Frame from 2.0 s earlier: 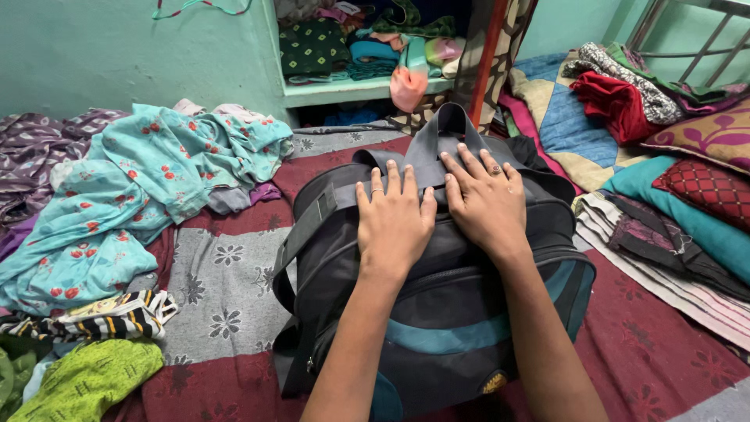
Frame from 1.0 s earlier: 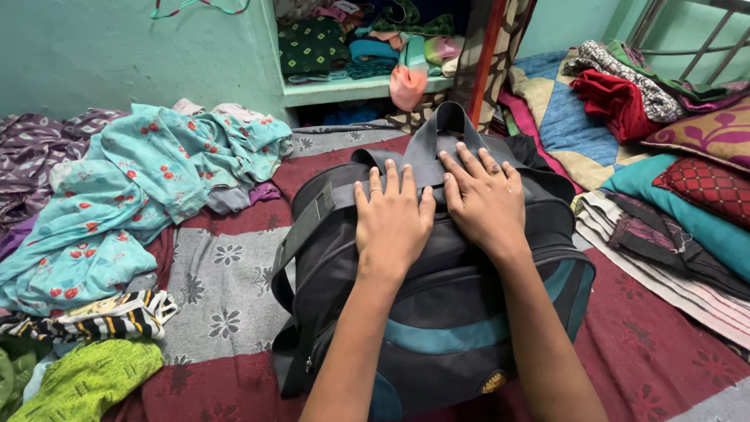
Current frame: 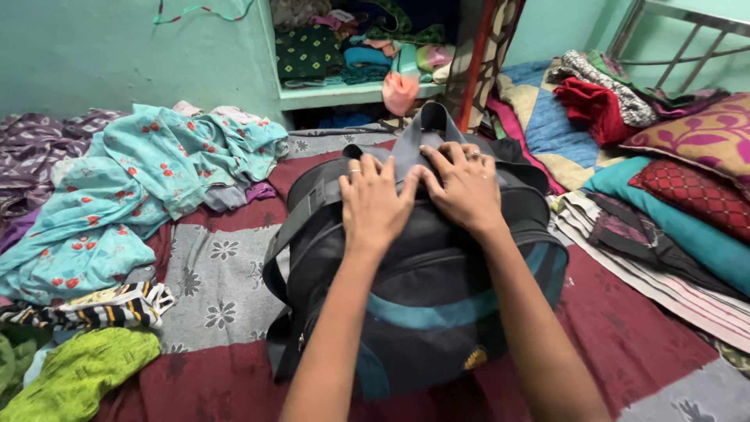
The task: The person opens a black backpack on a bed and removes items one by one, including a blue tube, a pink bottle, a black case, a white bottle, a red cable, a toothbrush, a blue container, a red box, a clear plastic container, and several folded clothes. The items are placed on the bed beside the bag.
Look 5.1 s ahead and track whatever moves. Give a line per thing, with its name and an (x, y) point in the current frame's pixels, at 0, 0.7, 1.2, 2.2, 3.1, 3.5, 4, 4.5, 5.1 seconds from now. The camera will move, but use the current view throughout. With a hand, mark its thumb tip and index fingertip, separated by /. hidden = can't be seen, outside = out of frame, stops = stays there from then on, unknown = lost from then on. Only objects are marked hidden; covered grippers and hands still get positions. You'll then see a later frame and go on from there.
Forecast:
black and teal duffel bag: (416, 258) (425, 256) (426, 251) (426, 248) (427, 234) (425, 238) (413, 242) (423, 255) (409, 259)
left hand: (416, 174)/(390, 165) (354, 307)/(353, 309) (375, 214)/(360, 185) (390, 169)/(378, 157) (394, 84)/(373, 57) (447, 158)/(420, 146) (429, 147)/(405, 155) (399, 174)/(391, 160) (289, 283)/(287, 262)
right hand: (422, 172)/(424, 148) (516, 238)/(528, 240) (491, 165)/(502, 168) (535, 215)/(498, 192) (473, 178)/(481, 191) (473, 184)/(483, 190) (515, 202)/(503, 198) (513, 177)/(522, 196) (322, 204)/(331, 194)

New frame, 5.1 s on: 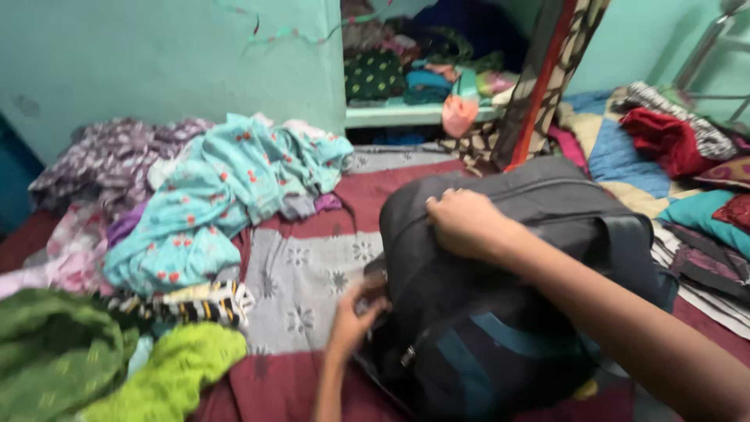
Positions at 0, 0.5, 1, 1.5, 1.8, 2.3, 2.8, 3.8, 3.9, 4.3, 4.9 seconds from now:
black and teal duffel bag: (516, 281) (511, 279) (506, 281) (503, 282) (500, 279) (494, 289) (503, 287) (537, 283) (537, 283) (529, 285) (513, 294)
left hand: (384, 295)/(381, 275) (372, 297)/(372, 284) (355, 291)/(366, 279) (374, 295)/(378, 281) (375, 290)/(379, 263) (373, 295)/(380, 267) (366, 298)/(373, 272) (394, 276)/(391, 265) (406, 317)/(398, 313) (412, 373)/(401, 347) (389, 364)/(396, 353)
right hand: (430, 222)/(436, 212) (371, 300)/(372, 294) (368, 299)/(374, 294) (361, 265)/(360, 257) (411, 194)/(416, 185) (502, 176)/(509, 170) (619, 201)/(625, 199) (677, 210)/(677, 212) (600, 297)/(609, 250) (555, 402)/(526, 325) (535, 255)/(504, 246)

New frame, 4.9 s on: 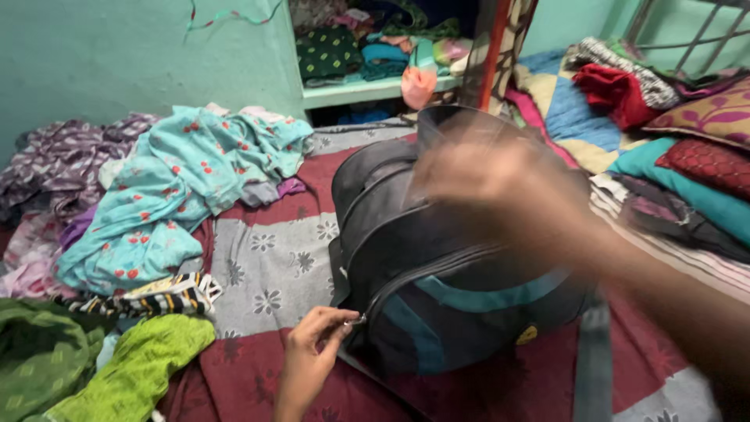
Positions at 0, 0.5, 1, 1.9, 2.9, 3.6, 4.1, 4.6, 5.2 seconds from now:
black and teal duffel bag: (457, 246) (468, 237) (474, 234) (452, 244) (472, 225) (459, 230) (468, 228) (462, 243) (448, 226)
left hand: (345, 326)/(352, 315) (332, 334)/(319, 315) (399, 319)/(378, 288) (559, 340)/(530, 307) (507, 290)/(501, 283) (516, 332)/(505, 290) (506, 299)/(500, 285) (481, 331)/(483, 315) (507, 343)/(508, 305)
right hand: (462, 203)/(428, 196) (351, 335)/(350, 323) (421, 247)/(435, 248) (600, 260)/(596, 263) (527, 303)/(531, 289) (724, 247)/(719, 245) (635, 232)/(618, 222) (495, 341)/(495, 315) (668, 247)/(683, 238)

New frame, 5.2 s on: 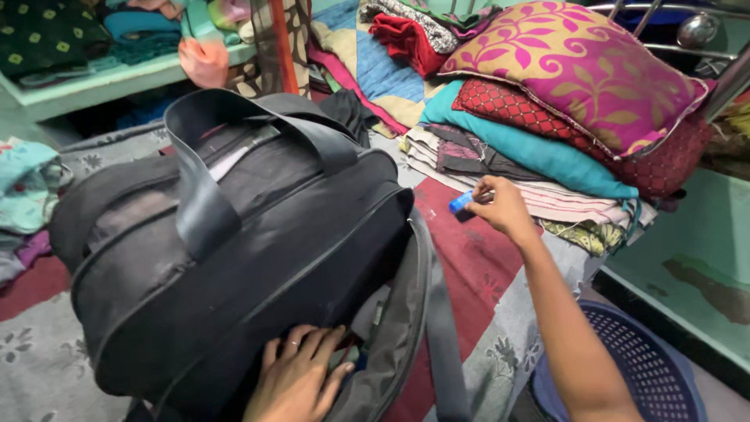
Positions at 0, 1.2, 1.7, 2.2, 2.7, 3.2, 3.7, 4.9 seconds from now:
black and teal duffel bag: (240, 264) (260, 277) (262, 280) (254, 275) stops
small black case: (466, 213) (443, 217) stops
pink bottle: hidden hidden hidden (369, 274) (454, 189) (487, 206) stops
left hand: (345, 367)/(338, 322) (371, 318)/(376, 290) (381, 307)/(389, 292) (358, 316)/(353, 254) (360, 306)/(344, 269) (355, 341)/(344, 332) (335, 332)/(340, 332) (365, 353)/(354, 335)
right hand: (463, 204)/(472, 191) (396, 351)/(389, 334) (390, 350)/(388, 337) (397, 314)/(396, 297) (454, 216)/(472, 179) (477, 196)/(485, 167) (352, 303)/(352, 297) (390, 307)/(371, 292)

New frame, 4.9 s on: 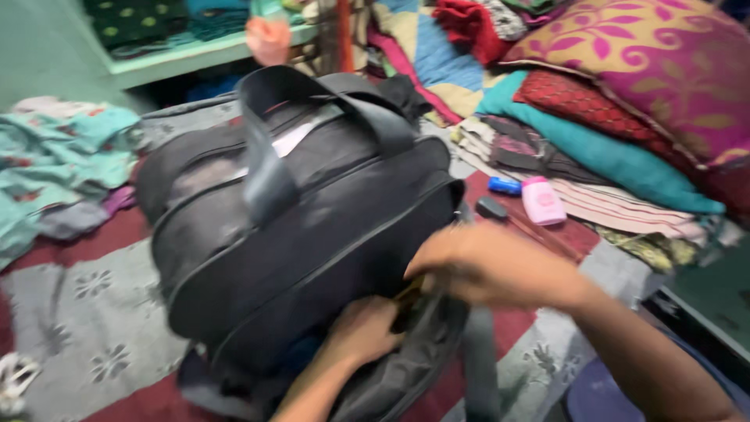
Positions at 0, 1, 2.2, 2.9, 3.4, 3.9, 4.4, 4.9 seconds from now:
black and teal duffel bag: (305, 240) (305, 240) (305, 240) (305, 240) (326, 263) (325, 258) (298, 233) (301, 237)
roll-on bottle with navy cap: hidden (426, 295) (585, 188) (583, 209) (581, 221) stops
shiny black bundle: hidden hidden hidden hidden hidden (363, 303) (530, 173) (531, 228)
left hand: (404, 335)/(394, 316) (415, 341)/(422, 277) (444, 268)/(438, 241) (403, 262)/(404, 251) (365, 374)/(355, 312) (354, 332)/(341, 316) (412, 354)/(403, 291) (391, 354)/(362, 326)
right hand: (439, 290)/(421, 274) (439, 330)/(435, 321) (559, 194)/(589, 161) (539, 174)/(546, 144) (453, 375)/(411, 387) (378, 344)/(363, 317) (548, 199)/(555, 170) (516, 181)/(521, 154)

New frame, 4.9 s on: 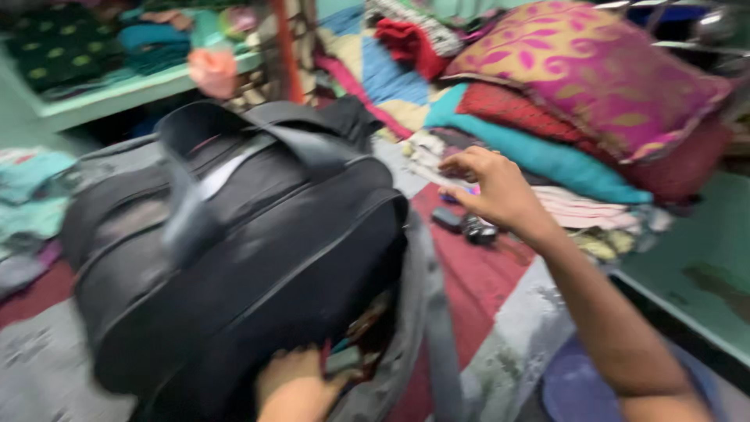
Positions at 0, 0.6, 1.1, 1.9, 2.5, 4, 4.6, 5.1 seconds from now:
black and teal duffel bag: (240, 270) (243, 297) (243, 297) (243, 297) (243, 297) (256, 260) (242, 279) (239, 291)
blue toothbrush with clear cap: hidden (344, 348) (323, 296) (303, 276) (327, 283) (477, 203) stops
white charger with red cable: (317, 393) (317, 393) (317, 393) (320, 371) (482, 177) (483, 216) (476, 225) (472, 228)
left hand: (346, 377)/(316, 351) (307, 347)/(303, 352) (271, 292)/(295, 312) (231, 276)/(301, 272) (297, 258)/(346, 244) (395, 306)/(389, 291) (344, 365)/(349, 349) (347, 390)/(348, 350)
right hand: (444, 194)/(446, 168) (346, 377)/(305, 327) (314, 364)/(302, 353) (343, 379)/(322, 379) (497, 174)/(505, 166) (435, 233)/(428, 222) (516, 143)/(524, 117) (449, 168)/(424, 163)

